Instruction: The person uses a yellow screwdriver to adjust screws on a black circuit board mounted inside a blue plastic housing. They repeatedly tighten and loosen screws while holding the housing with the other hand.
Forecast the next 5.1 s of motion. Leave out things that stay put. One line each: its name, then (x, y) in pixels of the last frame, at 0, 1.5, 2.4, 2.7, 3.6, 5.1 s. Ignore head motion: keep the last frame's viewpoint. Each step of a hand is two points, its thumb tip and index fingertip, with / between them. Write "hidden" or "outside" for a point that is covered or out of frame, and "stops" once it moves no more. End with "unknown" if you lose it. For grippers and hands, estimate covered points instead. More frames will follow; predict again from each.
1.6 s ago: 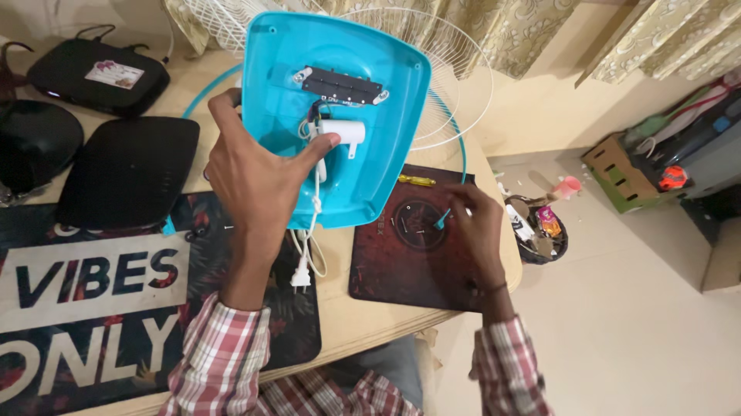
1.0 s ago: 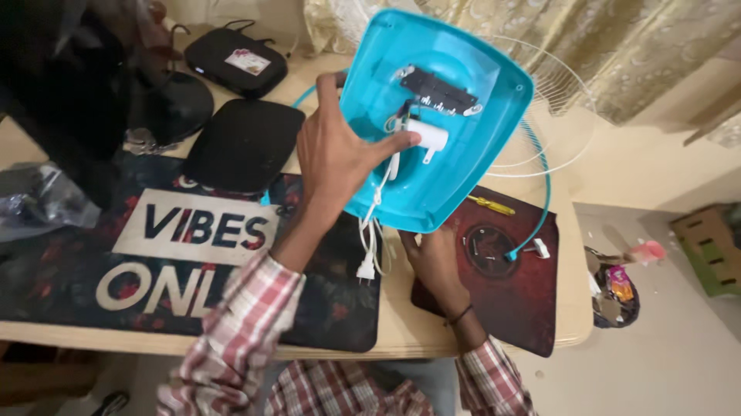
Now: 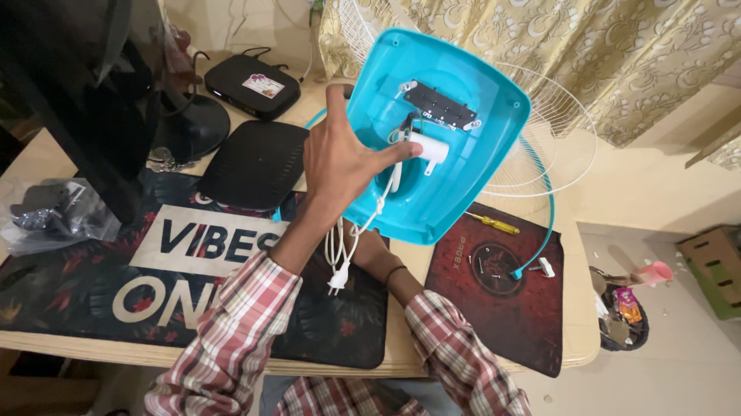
table fan with blue plastic base housing: (431, 136) (442, 145) (449, 160) (450, 156) (443, 159) (438, 154)
left hand: (420, 148)/(356, 98) (432, 159)/(362, 112) (442, 174)/(368, 131) (442, 170)/(369, 124) (435, 173)/(368, 128) (439, 167)/(372, 125)
right hand: (336, 236)/(335, 211) (372, 240)/(373, 224) (434, 252)/(436, 246) (436, 257)/(437, 254) (439, 259)/(435, 257) (491, 231)/(490, 223)

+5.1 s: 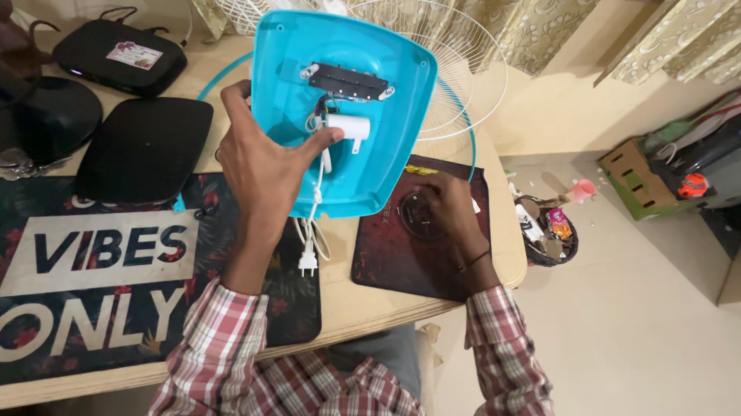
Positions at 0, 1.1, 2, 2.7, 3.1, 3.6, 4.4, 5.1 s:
small metal screw: hidden (436, 147) (363, 144) (361, 141) (361, 140) (363, 137) (361, 139) (361, 144)
left hand: (343, 129)/(254, 88) (342, 123)/(249, 76) (342, 116)/(246, 68) (344, 119)/(249, 69) (347, 120)/(250, 67) (348, 127)/(255, 76) stops
right hand: (419, 188)/(417, 179) (443, 162)/(435, 154) (367, 150)/(368, 143) (365, 148)/(365, 143) (364, 147)/(366, 142) (363, 145)/(369, 152) (364, 141)/(374, 143) (362, 147)/(370, 141)

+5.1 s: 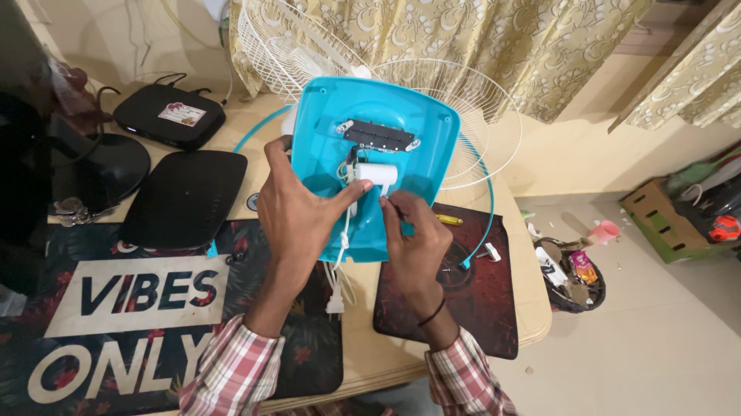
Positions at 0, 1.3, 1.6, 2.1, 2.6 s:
right hand: (384, 200)/(391, 195) (383, 194)/(389, 200) (378, 202)/(398, 209) (378, 197)/(387, 202) (384, 198)/(380, 190)

